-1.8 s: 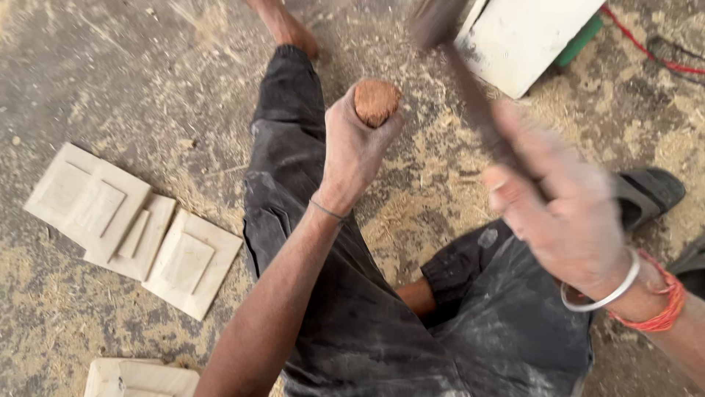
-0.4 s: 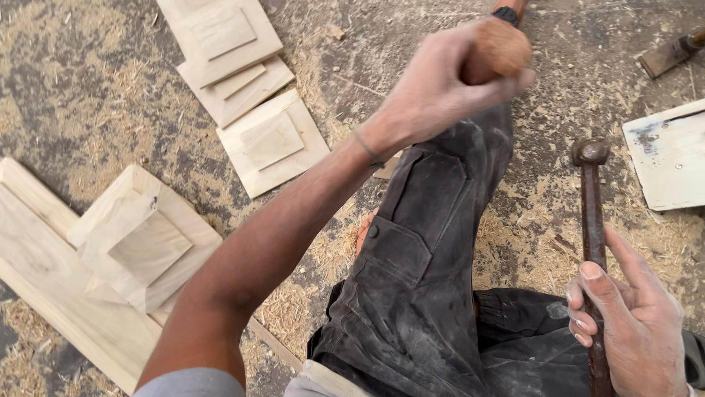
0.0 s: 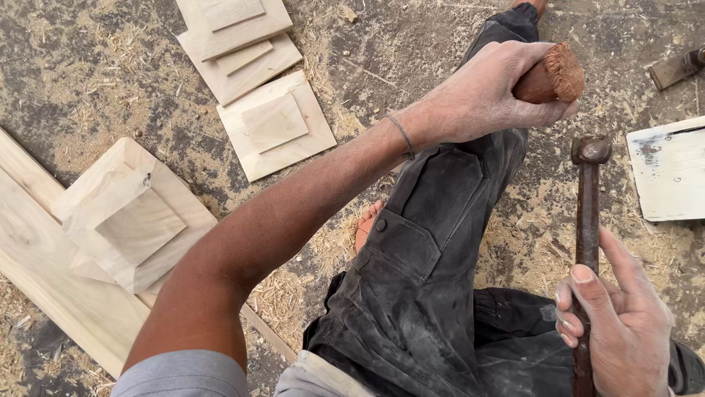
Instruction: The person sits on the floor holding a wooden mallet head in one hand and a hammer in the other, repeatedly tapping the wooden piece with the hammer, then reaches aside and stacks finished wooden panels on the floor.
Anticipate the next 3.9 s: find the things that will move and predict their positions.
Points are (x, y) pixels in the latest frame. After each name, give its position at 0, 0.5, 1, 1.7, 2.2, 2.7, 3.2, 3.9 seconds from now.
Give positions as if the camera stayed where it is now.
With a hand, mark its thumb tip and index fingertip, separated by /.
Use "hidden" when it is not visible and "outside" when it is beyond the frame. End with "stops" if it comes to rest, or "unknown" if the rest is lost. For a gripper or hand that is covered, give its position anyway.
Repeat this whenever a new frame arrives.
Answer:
ball-peen hammer with dark wooden handle: (586, 254) (637, 243) (684, 319) (675, 214) (681, 257) (670, 186) (649, 222) (629, 160)
chisel with worn wooden handle: (542, 79) (548, 88) (547, 93) (519, 97) (475, 77) (445, 46) (463, 57) (411, 69)
left hand: (570, 111)/(559, 85) (575, 121)/(569, 89) (565, 123)/(572, 87) (536, 133)/(549, 78) (503, 95)/(490, 90) (484, 62)/(468, 52) (499, 73)/(485, 59) (454, 78)/(441, 70)
right hand: (584, 272)/(605, 233) (643, 255)/(665, 202) (701, 277)/(675, 254) (644, 254)/(654, 206) (670, 261)/(644, 197) (641, 208)/(628, 244) (637, 205)/(613, 245) (577, 190)/(560, 124)

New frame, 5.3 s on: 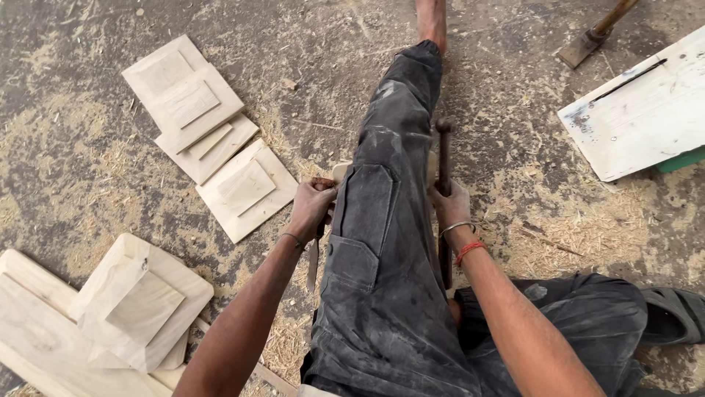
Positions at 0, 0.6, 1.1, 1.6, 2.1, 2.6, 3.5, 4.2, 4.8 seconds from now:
ball-peen hammer with dark wooden handle: (445, 193) (440, 210) (449, 220) (499, 142) (479, 148) (479, 140) (531, 131) (477, 128) (409, 135)
chisel with worn wooden handle: (318, 221) (317, 212) (320, 211) (353, 81) (395, 86) (405, 83) (396, 81) (366, 82) (316, 91)
square raised wooden panel with rounded corners: (342, 173) (331, 190) (337, 183) (342, 184) stops
left hand: (338, 187)/(339, 190) (339, 176)/(334, 184) (336, 179)/(331, 185) (388, 93)/(375, 78) (424, 101)/(411, 90) (430, 100)/(422, 80) (417, 100)/(409, 92) (392, 95)/(384, 91) (352, 90)/(343, 86)
right hand: (427, 181)/(431, 186) (427, 186)/(428, 185) (443, 185)/(436, 196) (487, 149)/(491, 144) (468, 166)/(478, 126) (474, 168)/(481, 122) (534, 150)/(497, 133) (490, 159)/(481, 139) (410, 160)/(408, 113)

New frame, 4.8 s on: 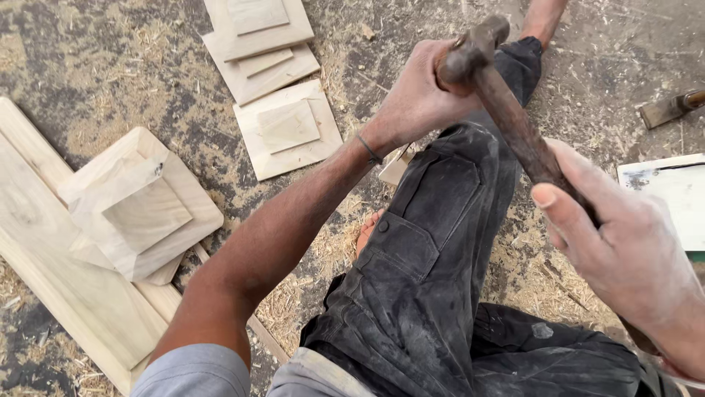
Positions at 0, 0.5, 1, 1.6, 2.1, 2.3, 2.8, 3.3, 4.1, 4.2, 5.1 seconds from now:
ball-peen hammer with dark wooden handle: (548, 171) (569, 146) (601, 166) outside outside (702, 293) (676, 268) (644, 264) (658, 238) (704, 233) outside
chisel with worn wooden handle: (449, 75) (416, 75) (384, 88) (616, 116) (538, 128) (532, 133) (520, 131) (518, 131) (507, 146) (505, 140) (526, 140)
left hand: (494, 92)/(482, 82) (462, 80)/(449, 80) (420, 80)/(409, 82) (613, 74)/(613, 40) (578, 123)/(562, 132) (571, 128)/(553, 140) (568, 133)/(550, 145) (568, 139)/(550, 144) (555, 151)/(545, 125) (554, 149)/(540, 138) (573, 153)/(556, 154)
right hand: (542, 200)/(550, 144) (551, 173)/(543, 110) (596, 187)/(597, 141) outside/(682, 241) outside/(688, 272) outside/(681, 261) (686, 289)/(663, 243) (651, 301)/(645, 255) (639, 262)/(650, 182) (661, 259)/(675, 171) outside

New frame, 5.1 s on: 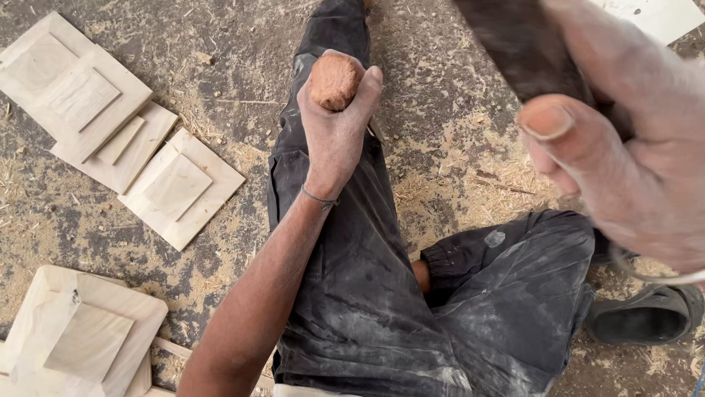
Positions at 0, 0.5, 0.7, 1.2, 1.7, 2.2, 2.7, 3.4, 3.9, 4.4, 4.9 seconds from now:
ball-peen hammer with dark wooden handle: (540, 66) (513, 126) (610, 82) (622, 141) (594, 166) (558, 164) (623, 146) (666, 158) (658, 149) (636, 167) (574, 186)
chisel with worn wooden handle: (335, 86) (399, 69) (421, 53) (430, 42) (419, 55) (444, 59) (454, 52) (476, 58) (454, 78) (475, 61) (460, 87)
left hand: (378, 75)/(369, 82) (436, 65)/(424, 47) (452, 64)/(438, 40) (460, 54)/(449, 41) (456, 61)/(441, 56) (471, 74)/(465, 58) (482, 68)/(473, 48) (496, 77)/(489, 54) (477, 94)/(467, 79) (491, 79)/(484, 59) (477, 106)/(470, 88)
right hand: (473, 133)/(461, 31) (504, 163)/(518, 98) (605, 119)/(585, 55) (625, 165)/(612, 125) (596, 197)/(590, 143) (556, 184)/(549, 139) (624, 168)/(599, 123) (669, 170)/(638, 112) (665, 176)/(636, 121) (641, 183)/(617, 131) (581, 200)/(560, 171)

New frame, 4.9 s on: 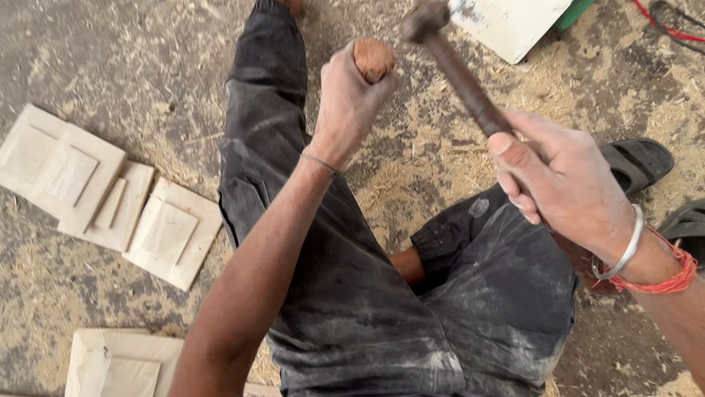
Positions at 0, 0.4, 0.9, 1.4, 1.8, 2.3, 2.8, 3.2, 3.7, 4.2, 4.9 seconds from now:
ball-peen hammer with dark wooden handle: (498, 132) (451, 162) (466, 158) (488, 176) (496, 178) (481, 176) (473, 183) (473, 187) (474, 192) (469, 201) (468, 209)
chisel with worn wooden handle: (372, 63) (377, 98) (438, 135) (468, 152) (479, 154) (463, 155) (452, 159) (451, 164) (449, 165) (443, 166) (441, 174)
square raised wooden panel with rounded corners: hidden hidden hidden (234, 194) (199, 255) (69, 394) outside stops
square raised wooden panel with sharp corners: (171, 233) (171, 233) (171, 233) (171, 233) (171, 233) (171, 233) (171, 233) (166, 215) (122, 198) (239, 185) (306, 163)
left hand: (396, 76)/(383, 61) (412, 70)/(404, 98) (201, 143)/(199, 132) (265, 174)/(274, 182) (180, 240)/(196, 239) (63, 396)/outside (223, 223)/(165, 207) (210, 212)/(191, 188) (99, 206)/(97, 203) (245, 186)/(240, 200) (233, 194)/(247, 210)
right hand: (500, 146)/(488, 119) (426, 172)/(430, 148) (446, 148)/(441, 148) (477, 167)/(473, 174) (486, 165)/(477, 167) (469, 165)/(461, 167) (458, 172)/(454, 175) (458, 176)/(454, 181) (456, 179)/(451, 181) (448, 179)/(443, 179) (448, 190)/(444, 192)

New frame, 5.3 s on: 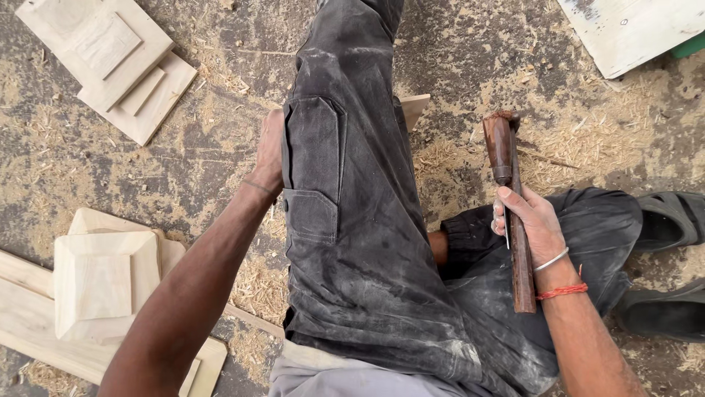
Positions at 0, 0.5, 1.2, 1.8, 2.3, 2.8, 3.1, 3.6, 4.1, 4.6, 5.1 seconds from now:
ball-peen hammer with dark wooden handle: (518, 212) (516, 213) (462, 132) (554, 134) (537, 105) (450, 49) (534, 18) (475, 64) (513, 68) (647, 21) (640, 93)
chisel with worn wooden handle: (502, 173) (501, 171) (413, 114) (327, 52) (317, 53) (315, 49) (328, 42) (335, 35) (351, 29) outside outside
left hand: (306, 116)/(301, 139) (304, 123)/(303, 136) (379, 40)/(399, 33) (337, 27)/(332, 37) (341, 33)/(332, 38) (358, 35)/(347, 31) (371, 32)/(368, 34) (383, 20)/(368, 18) (406, 11)/(390, 4) outside/(427, 4) outside
right hand: (503, 189)/(494, 188) (503, 189)/(495, 189) (441, 169)/(442, 114) (529, 151)/(534, 114) (511, 133)/(527, 55) (460, 104)/(410, 9) (477, 96)/(434, 14) (488, 106)/(439, 40) (518, 106)/(481, 24) (577, 74)/outside (601, 136)/(624, 28)

